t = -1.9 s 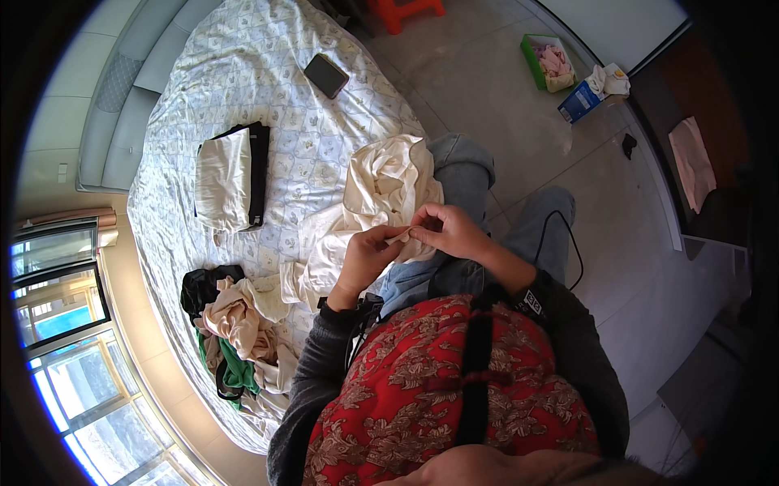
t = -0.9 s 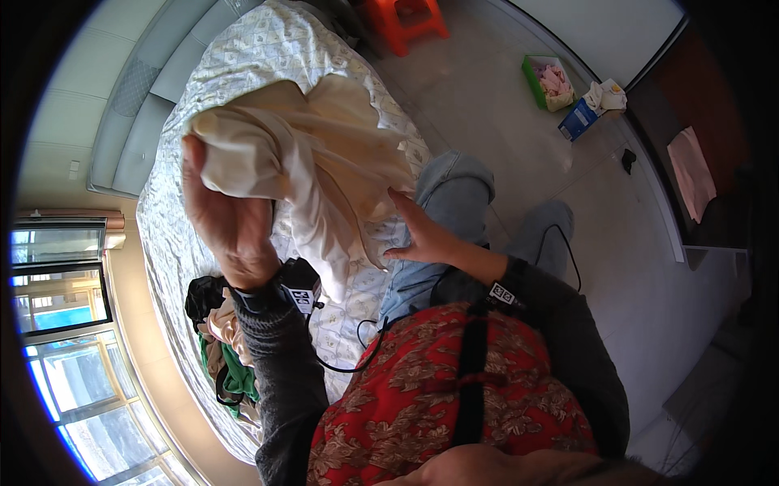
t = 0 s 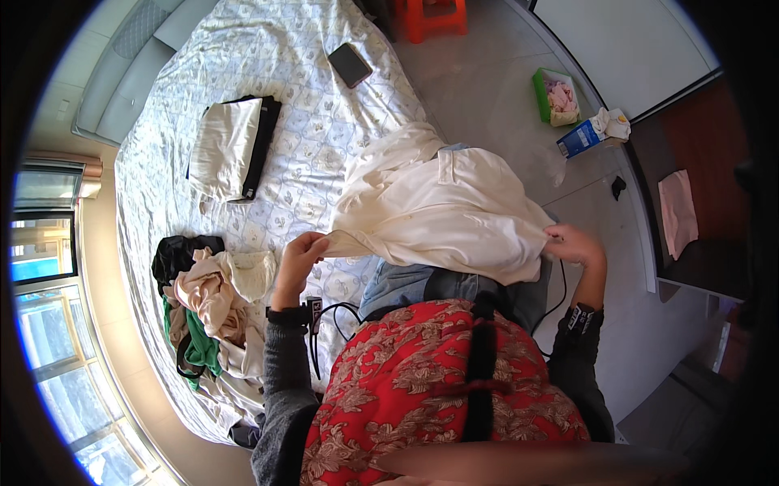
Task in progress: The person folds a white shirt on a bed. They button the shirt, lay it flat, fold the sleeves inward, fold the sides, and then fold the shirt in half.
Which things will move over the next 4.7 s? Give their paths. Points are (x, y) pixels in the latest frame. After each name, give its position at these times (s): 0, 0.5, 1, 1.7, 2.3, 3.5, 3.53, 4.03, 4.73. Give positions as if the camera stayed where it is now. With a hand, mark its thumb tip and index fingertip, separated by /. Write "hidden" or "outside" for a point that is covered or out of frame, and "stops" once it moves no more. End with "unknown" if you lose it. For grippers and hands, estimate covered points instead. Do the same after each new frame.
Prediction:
white button-up shirt: (438, 213) (426, 199) (426, 198) (431, 198) (434, 190) (435, 190) (436, 190) (428, 204) (428, 206)
left hand: (327, 240)/(329, 241) (369, 249)/(373, 236) (367, 278)/(375, 272) (373, 257)/(377, 250) (388, 241)/(384, 228) (377, 234)/(381, 234) (368, 229)/(373, 229) (315, 201)/(317, 206) (364, 251)/(362, 245)
right hand: (548, 246)/(541, 244) (419, 240)/(418, 238) (383, 238)/(386, 235) (383, 243)/(386, 238) (401, 236)/(400, 229) (405, 239)/(411, 231) (411, 243)/(417, 233) (509, 214)/(503, 208) (505, 276)/(496, 258)

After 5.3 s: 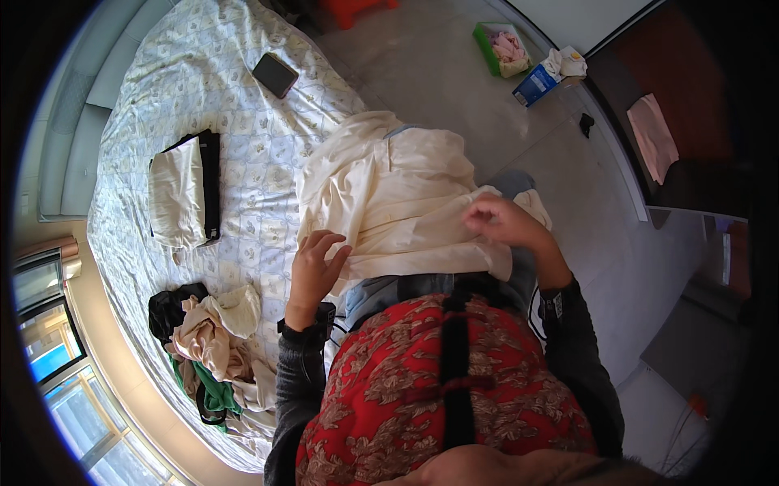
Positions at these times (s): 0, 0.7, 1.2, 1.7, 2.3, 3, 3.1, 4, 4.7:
white button-up shirt: (399, 200) (403, 200) (399, 200) (391, 203) (391, 202) (378, 206) (374, 208) (357, 204) (376, 188)
left hand: (352, 250)/(346, 239) (356, 234)/(348, 223) (297, 221)/(302, 216) (316, 225)/(325, 223) (309, 227)/(316, 218) (323, 269)/(320, 266) (331, 275)/(327, 273) (316, 278)/(306, 265) (380, 242)/(381, 232)
right hand: (467, 227)/(466, 218) (469, 218)/(469, 200) (469, 170)/(465, 158) (470, 240)/(481, 239) (471, 250)/(471, 231) (510, 164)/(512, 161) (483, 153)/(483, 145) (382, 222)/(378, 214) (389, 233)/(386, 224)

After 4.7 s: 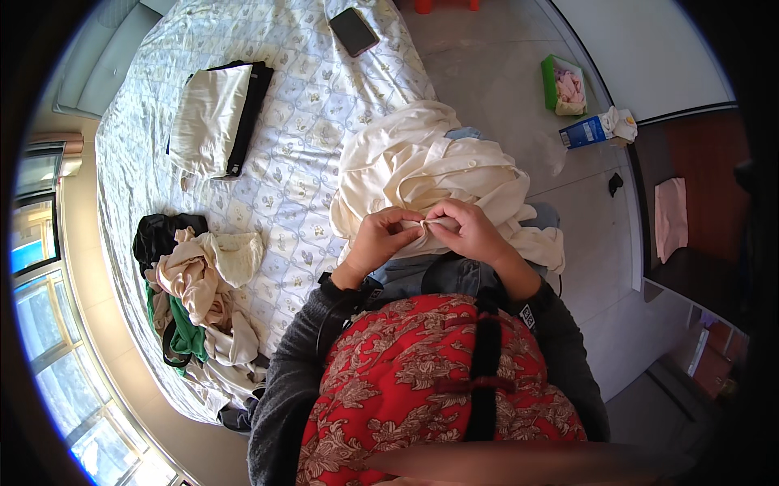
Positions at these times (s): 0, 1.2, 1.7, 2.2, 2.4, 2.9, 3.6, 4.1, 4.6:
white button-up shirt: (432, 180) (439, 179) (436, 179) (444, 180) (454, 184) (462, 182) (458, 185) (437, 187) (444, 194)
left hand: (417, 233)/(419, 223) (373, 198)/(374, 179) (381, 234)/(396, 226) (393, 232)/(397, 219) (383, 228)/(386, 218) (391, 230)/(395, 225) (345, 203)/(356, 205) (391, 227)/(390, 210) (352, 247)/(367, 235)
right hand: (432, 227)/(433, 218) (398, 234)/(394, 214) (409, 231)/(405, 221) (409, 232)/(410, 225) (403, 235)/(404, 227) (409, 243)/(411, 232) (406, 245)/(405, 236) (493, 204)/(496, 193) (501, 233)/(503, 232)

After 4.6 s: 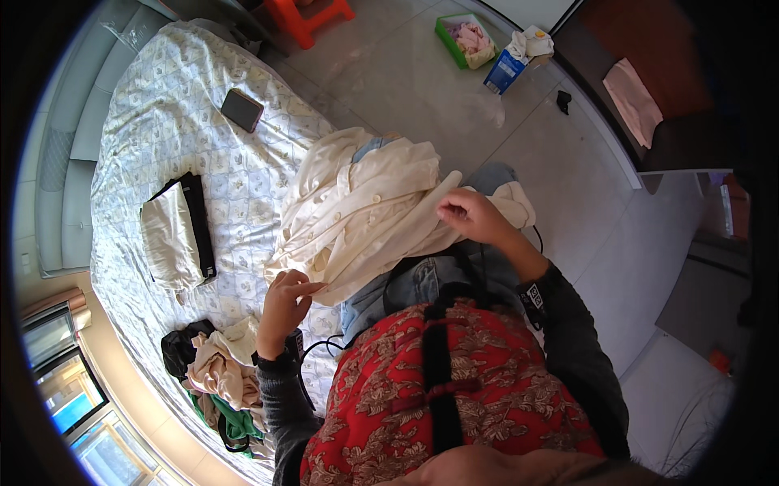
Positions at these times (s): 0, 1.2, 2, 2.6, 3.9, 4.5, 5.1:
white button-up shirt: (368, 216) (380, 201) (364, 203) (367, 202) (362, 202) stops
left hand: (315, 299)/(322, 283) (383, 209)/(381, 198) (409, 222)/(405, 219) (412, 231)/(413, 222) (405, 229)/(399, 213) (403, 226)/(395, 211) (395, 213)/(389, 195)
right hand: (441, 221)/(444, 218) (420, 232)/(418, 227) (431, 237)/(427, 232) (428, 229)/(428, 225) (419, 221)/(417, 219) (420, 226)/(421, 219) (405, 208)/(408, 205)

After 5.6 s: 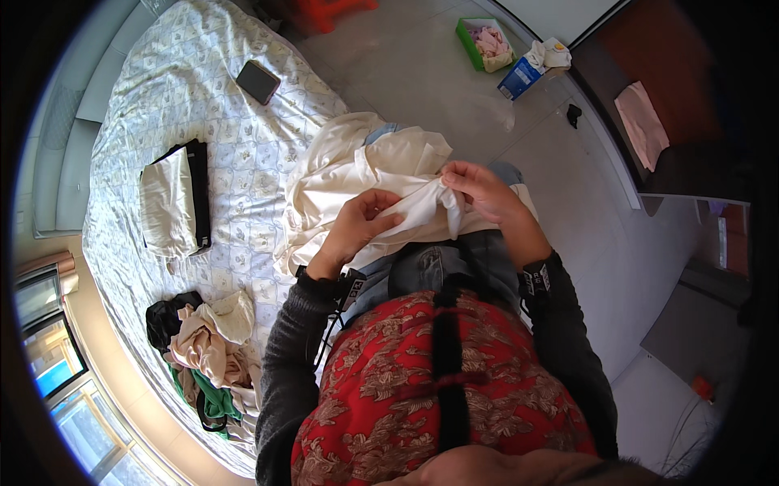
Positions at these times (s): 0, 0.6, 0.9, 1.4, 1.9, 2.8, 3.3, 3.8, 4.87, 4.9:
left hand: (401, 218)/(397, 203) (392, 229)/(390, 219) (397, 229)/(397, 221) (397, 223)/(395, 214) (398, 220)/(394, 208) (389, 217)/(395, 217) (397, 228)/(398, 226) (371, 256)/(366, 244) (375, 235)/(372, 229) (375, 235)/(371, 229)
right hand: (445, 175)/(442, 182) (408, 204)/(404, 201) (410, 207)/(408, 202) (401, 208)/(399, 206) (401, 211)/(400, 205) (405, 217)/(399, 206) (408, 227)/(401, 223) (440, 204)/(437, 197) (380, 221)/(382, 222) (380, 220)/(381, 222)

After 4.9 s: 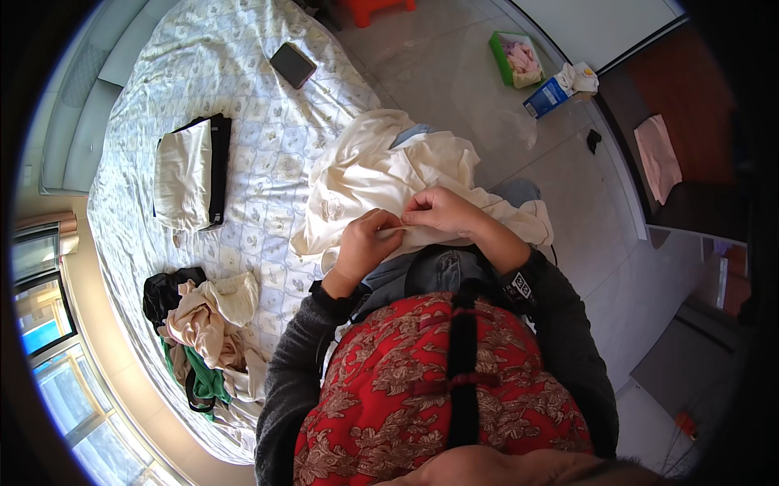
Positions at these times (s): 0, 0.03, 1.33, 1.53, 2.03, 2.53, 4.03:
white button-up shirt: (396, 185) (396, 185) (392, 186) (393, 185) (395, 186) (390, 194) (376, 193)
left hand: (398, 232)/(395, 226) (398, 232)/(395, 225) (402, 227)/(397, 217) (399, 230)/(397, 226) (407, 239)/(406, 237) (386, 268)/(385, 261) (399, 232)/(393, 222)
right hand: (404, 219)/(405, 220) (404, 218)/(404, 220) (411, 225)/(410, 221) (413, 225)/(409, 221) (422, 239)/(417, 233) (425, 224)/(418, 213) (401, 214)/(404, 217)

